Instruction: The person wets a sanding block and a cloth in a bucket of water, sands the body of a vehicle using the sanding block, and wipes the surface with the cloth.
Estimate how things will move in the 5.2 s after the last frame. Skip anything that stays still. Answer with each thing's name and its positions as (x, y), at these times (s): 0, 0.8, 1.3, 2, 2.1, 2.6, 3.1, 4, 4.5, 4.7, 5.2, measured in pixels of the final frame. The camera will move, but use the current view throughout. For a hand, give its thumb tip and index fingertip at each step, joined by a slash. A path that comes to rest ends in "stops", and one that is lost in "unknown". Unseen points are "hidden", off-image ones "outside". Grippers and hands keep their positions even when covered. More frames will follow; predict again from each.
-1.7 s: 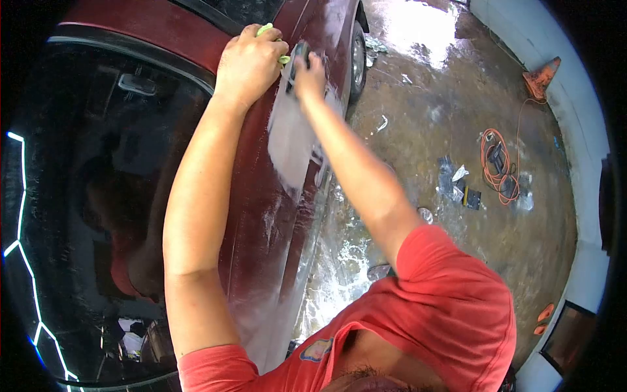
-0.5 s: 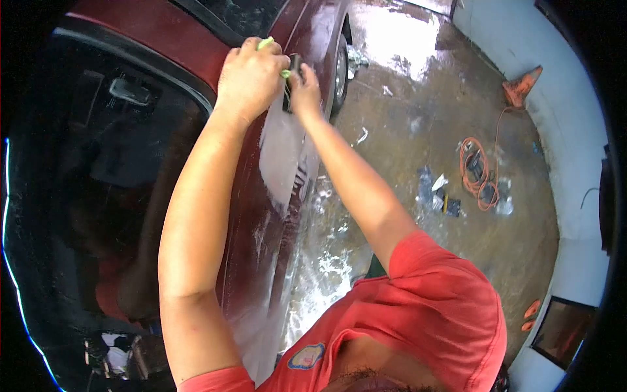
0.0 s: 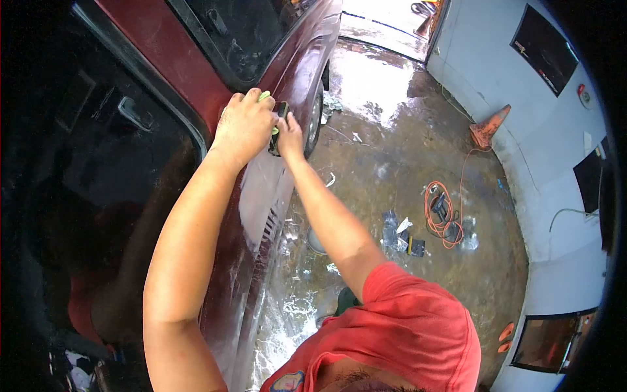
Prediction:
black sanding block: (278, 129) (271, 141) (277, 133) (261, 155) (280, 129) (256, 172) (256, 177) (263, 148) (276, 128) (273, 139) (258, 172)
light green cloth: (267, 104) (268, 110) (266, 107) (267, 109) (267, 109) (272, 107) (281, 104) (282, 114) (280, 106) stops
left hand: (267, 125)/(268, 121) (265, 125)/(267, 121) (262, 122)/(268, 117) (265, 122)/(270, 118) (264, 121)/(271, 116) (266, 117)/(272, 114) (277, 110)/(283, 102) (278, 105)/(289, 95) (275, 109)/(285, 104) stops
right hand: (278, 122)/(287, 116) (269, 131)/(277, 119) (275, 130)/(287, 121) (260, 163)/(271, 145) (276, 129)/(287, 118) (255, 168)/(268, 156) (255, 165)/(270, 154) (266, 142)/(279, 128) (272, 141)/(285, 126) (269, 142)/(283, 131) (256, 173)/(270, 154)

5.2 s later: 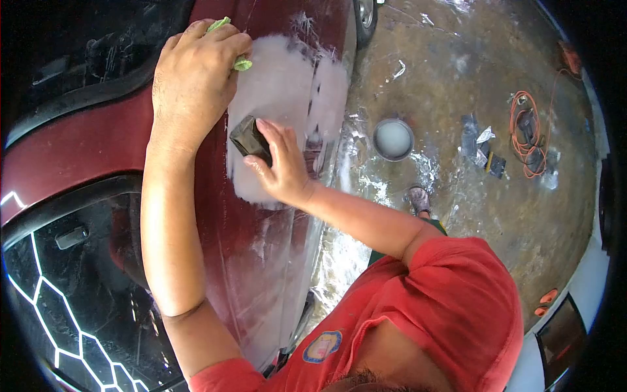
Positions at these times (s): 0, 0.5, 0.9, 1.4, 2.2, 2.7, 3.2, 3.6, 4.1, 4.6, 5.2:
black sanding block: (251, 142) (257, 94) (260, 94) (288, 59) (261, 60) (269, 44) (250, 95) (250, 79) (242, 131) (247, 108) (265, 47)
left hand: (228, 59)/(240, 45) (228, 58)/(242, 43) (228, 59)/(241, 46) (228, 62)/(238, 49) (222, 58)/(243, 39) (221, 54)/(251, 26) (219, 55)/(251, 22) (219, 53)/(251, 21) (221, 52)/(247, 20) (219, 50)/(248, 20) (221, 53)/(247, 26)
right hand: (248, 145)/(263, 108) (256, 110)/(272, 76) (256, 109)/(271, 75) (279, 54)/(298, 39) (249, 69)/(270, 39) (252, 54)/(278, 32) (240, 89)/(263, 60) (243, 75)/(266, 50) (231, 121)/(253, 87) (237, 116)/(258, 76) (251, 52)/(276, 31)

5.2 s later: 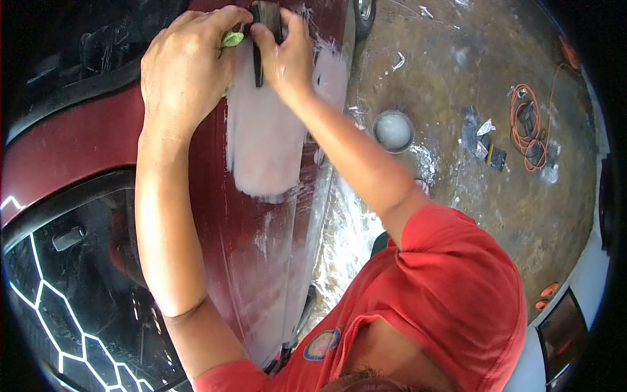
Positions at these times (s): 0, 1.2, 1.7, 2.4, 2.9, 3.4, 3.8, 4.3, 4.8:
black sanding block: (265, 37) (265, 35) (259, 50) (278, 42) (277, 50) (336, 51) (493, 232) (503, 209) (460, 4)
light green cloth: (230, 41) (220, 74) (220, 73) (223, 72) (224, 73) (221, 74) (231, 101) (347, 90) (469, 48)
left hand: (220, 42)/(247, 15) (228, 20)/(229, 9) (226, 22)/(227, 11) (234, 20)/(235, 9) (237, 26)/(239, 9) (236, 26)/(236, 10) (254, 36)/(237, 19) (332, 63)/(333, 47) (472, 26)/(474, 32)
right hand: (251, 42)/(276, 21) (246, 36)/(276, 18) (246, 54)/(277, 34) (262, 44)/(286, 26) (263, 52)/(284, 36) (330, 40)/(338, 35) (492, 219)/(496, 218) (504, 196)/(508, 197) outside

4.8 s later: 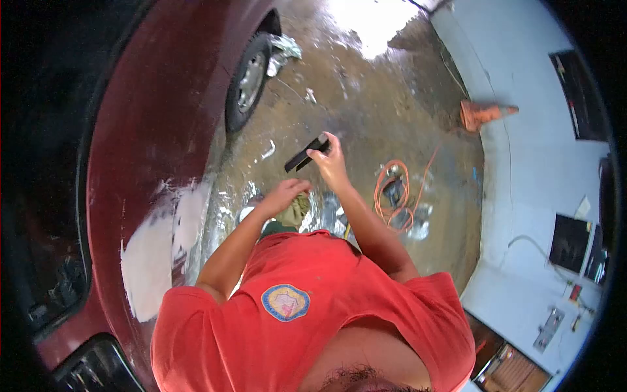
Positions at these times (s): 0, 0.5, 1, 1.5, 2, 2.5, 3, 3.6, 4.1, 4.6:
black sanding block: (307, 154) (306, 80) (269, 21) (210, 217) (142, 246) (134, 245) (127, 244) (136, 302) (131, 281) (127, 229)
light green cloth: (295, 208) (318, 113) (303, 57) (222, 117) (98, 260) outside (112, 9) outside outside (117, 5)
left hand: (305, 186)/(309, 185) (300, 87)/(306, 90) (289, 25)/(249, 24) (194, 225)/(193, 227) (136, 258)/(148, 266) (131, 260)/(139, 283) (125, 264)/(125, 282) (135, 326)/(137, 333) (130, 301)/(132, 314) (125, 245)/(126, 264)
right hand: (310, 151)/(324, 136) (326, 79)/(325, 68) (304, 29)/(274, 45) (212, 121)/(197, 129) (94, 267)/(86, 275) outside (98, 17)/(94, 19) outside/(101, 6) outside/(102, 14) outside/(97, 16)

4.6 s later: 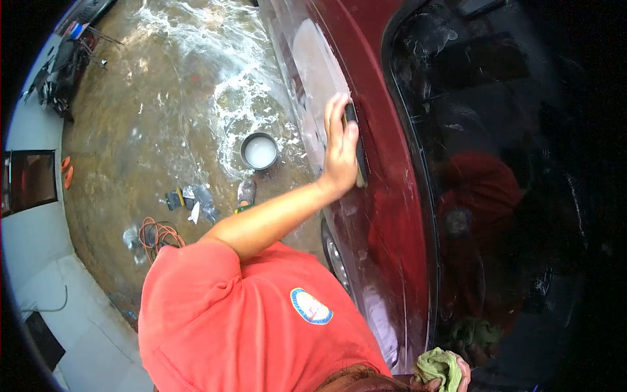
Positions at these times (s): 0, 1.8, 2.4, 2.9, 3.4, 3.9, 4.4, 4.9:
black sanding block: (356, 143) (342, 113) (328, 77) (345, 147) (342, 152) (331, 100) (324, 58) (322, 51)
left hand: (352, 124)/(344, 97) (336, 90)/(327, 66) (322, 59)/(319, 44) (340, 127)/(331, 102) (340, 136)/(331, 109) (325, 78)/(321, 60) (320, 40)/(316, 26) (314, 30)/(311, 18)

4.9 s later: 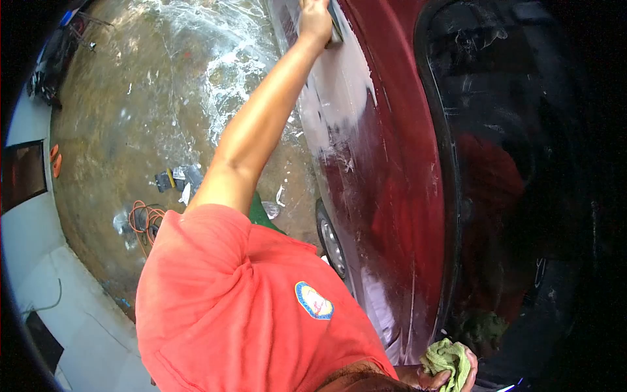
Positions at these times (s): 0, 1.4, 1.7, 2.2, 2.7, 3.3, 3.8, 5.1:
black sanding block: (333, 25) (367, 103) (328, 42) (341, 84) (350, 141) (329, 96) (317, 71) (332, 126)
left hand: (326, 2)/outside (354, 59)/(346, 37) (323, 24)/(319, 13) (335, 65)/(329, 47) (343, 112)/(335, 87) (322, 80)/(317, 63) (310, 54)/(307, 42) (326, 104)/(323, 85)

